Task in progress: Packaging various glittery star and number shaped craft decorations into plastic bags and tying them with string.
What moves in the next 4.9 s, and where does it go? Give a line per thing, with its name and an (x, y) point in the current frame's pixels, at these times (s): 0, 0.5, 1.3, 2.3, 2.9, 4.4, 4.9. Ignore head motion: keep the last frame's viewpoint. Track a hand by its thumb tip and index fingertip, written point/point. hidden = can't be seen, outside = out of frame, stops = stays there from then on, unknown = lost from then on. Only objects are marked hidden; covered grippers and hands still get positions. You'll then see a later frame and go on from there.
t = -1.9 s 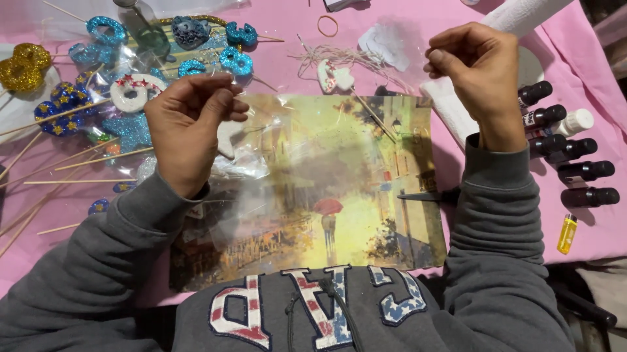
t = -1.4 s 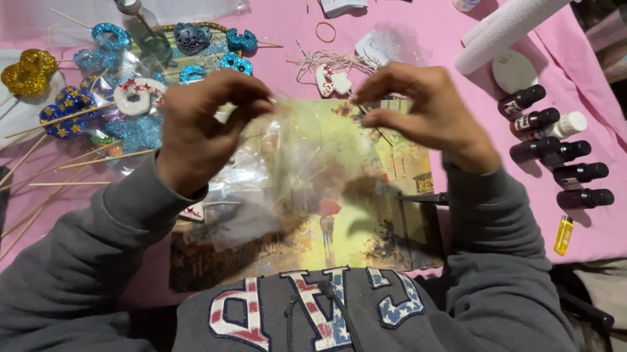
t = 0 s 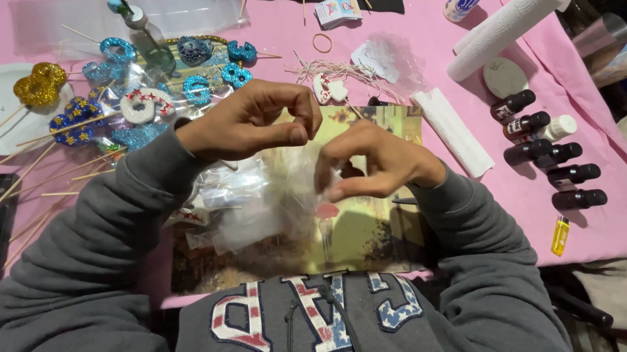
white number candle with red stars: (330, 89) (330, 89) (330, 89) (329, 85) (336, 80) (324, 100) (322, 105)
clear plastic bag: (291, 181) (279, 195) (269, 232) (265, 199) (265, 195) stops
left hand: (313, 136)/(304, 139) (325, 151)/(317, 158) (307, 201)/(291, 193) (291, 161)/(289, 162) (291, 153)/(288, 151) (298, 147)/(297, 138) (296, 147)/(295, 137)
right hand: (324, 196)/(328, 190) (333, 214)/(356, 196) (349, 191)/(335, 228) (338, 72)/(334, 72) (340, 82)/(343, 80) (335, 114)/(330, 93) (331, 118)/(327, 101)

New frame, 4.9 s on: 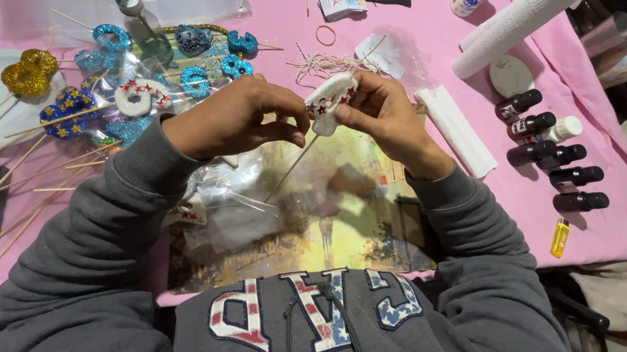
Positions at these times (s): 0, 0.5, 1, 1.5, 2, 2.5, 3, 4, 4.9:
white number candle with red stars: (328, 103) (334, 104) (327, 105) (324, 123) (320, 132) (320, 116) (324, 122) (276, 189) (404, 45)
clear plastic bag: (265, 191) (267, 191) (263, 190) (264, 185) (269, 189) (285, 175) (296, 176) (271, 197) (376, 64)
left hand: (299, 145)/(299, 135) (301, 140)/(305, 130) (296, 143)/(300, 130) (295, 137)/(288, 124) (300, 133)/(293, 128) (303, 106)/(295, 105) (307, 100)/(294, 102) (317, 108)/(312, 110) (297, 115)/(299, 98)
right hand: (337, 116)/(332, 98) (346, 114)/(346, 139) (340, 111)/(325, 98) (332, 134)/(323, 117) (332, 124)/(324, 133) (329, 120)/(333, 88) (341, 111)/(348, 103) (297, 157)/(295, 166) (457, 39)/(446, 38)

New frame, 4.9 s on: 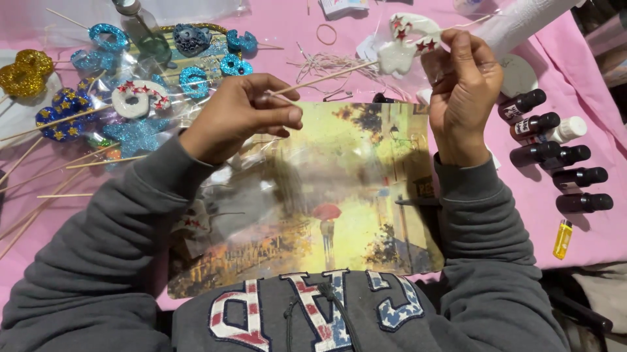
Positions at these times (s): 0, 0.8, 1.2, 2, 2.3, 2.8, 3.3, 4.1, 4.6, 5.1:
white number candle with red stars: (407, 45) (378, 48) (364, 52) (364, 84) (362, 95) (356, 86) (357, 87) (350, 92) (347, 93) (357, 98)
clear plastic bag: (377, 64) (363, 52) (347, 53) (341, 78) (341, 85) (334, 77) (334, 79) (336, 85) (334, 85) (341, 89)
left hand: (296, 117)/(298, 99) (260, 70)/(238, 39) (246, 60)/(246, 54) (259, 67)/(266, 71) (262, 68)/(269, 76) (271, 87)/(273, 83) (246, 60)/(239, 46) (263, 71)/(246, 58) (269, 82)/(262, 69) (276, 106)/(277, 99)
right hand: (461, 38)/(450, 38) (422, 52)/(416, 53) (431, 45)/(397, 59) (383, 80)/(378, 75) (377, 93)/(375, 93) (374, 84)/(369, 80) (374, 85)/(368, 78) (365, 93)/(360, 84) (361, 94)/(356, 87) (366, 102)/(364, 87)

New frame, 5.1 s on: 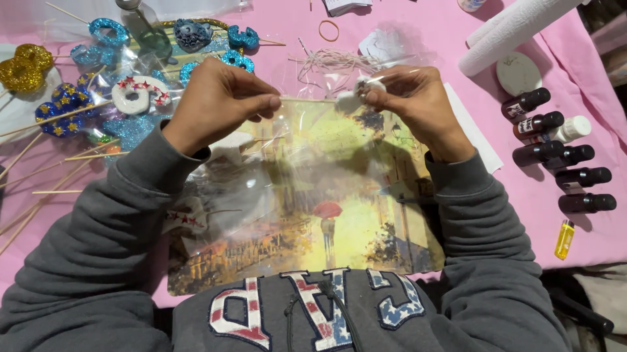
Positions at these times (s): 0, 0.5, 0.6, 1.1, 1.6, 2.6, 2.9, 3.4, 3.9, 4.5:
white number candle with red stars: (359, 96) (360, 95) (363, 97) (311, 129) (207, 151) (220, 149) stops
clear plastic bag: (343, 86) (367, 84) (367, 85) (317, 119) (210, 139) (246, 135) stops
clear plastic bag: hidden hidden hidden hidden hidden (322, 147) (327, 161) (393, 101) (363, 91) (334, 90)
left hand: (277, 103)/(278, 96) (274, 111)/(280, 103) (274, 115)/(280, 105) (209, 141)/(206, 147) (97, 149)/(96, 149) (288, 203)/(293, 162) (314, 183)/(310, 120) (291, 158)/(294, 151) (262, 135)/(258, 120) (230, 95)/(220, 82)
right hand: (368, 100)/(366, 85) (455, 39)/(455, 37) (460, 35)/(460, 31) (408, 66)/(413, 61) (291, 117)/(297, 103) (371, 131)/(367, 123) (380, 136)/(366, 134) (493, 19)/(515, 4) (468, 20)/(468, 28) (430, 65)/(437, 54)

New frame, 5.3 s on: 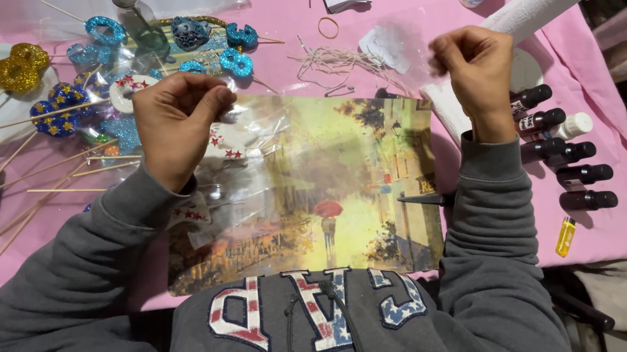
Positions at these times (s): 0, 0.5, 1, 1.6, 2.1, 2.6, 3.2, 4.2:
clear plastic bag: (335, 86) (336, 84) (345, 83) (334, 82) (321, 129) (273, 203) (266, 209) (249, 234)
left hand: (228, 93)/(224, 83) (232, 94)/(226, 90) (244, 110)/(234, 104) (227, 92)/(225, 100) (234, 98)/(223, 85) (275, 151)/(264, 129) (264, 136)/(262, 132) (287, 180)/(271, 187)
right hand: (432, 41)/(432, 45) (430, 45)/(436, 34) (441, 35)/(448, 28) (442, 36)/(437, 60) (411, 142)/(409, 135) (277, 166)/(269, 145) (284, 139)/(290, 132) (312, 196)/(303, 195)

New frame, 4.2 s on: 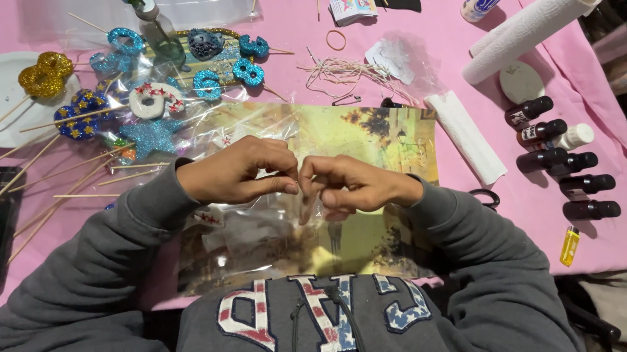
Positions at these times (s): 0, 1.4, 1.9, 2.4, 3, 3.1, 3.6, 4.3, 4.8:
clear plastic bag: (260, 235) (259, 220) (257, 218) (260, 216) (267, 243) (265, 241) (258, 255) (258, 255) (263, 233)
red glitter number 1 candle: hidden hidden hidden hidden (319, 64) (317, 66) (367, 132) (372, 136) (446, 78)
left hand: (297, 183)/(281, 190) (293, 166)/(285, 165) (290, 160)/(282, 161) (286, 150)/(282, 151) (321, 187)/(302, 195) (315, 182)/(301, 197) (308, 218)/(288, 222) (308, 219)/(292, 224) (301, 189)/(297, 184)

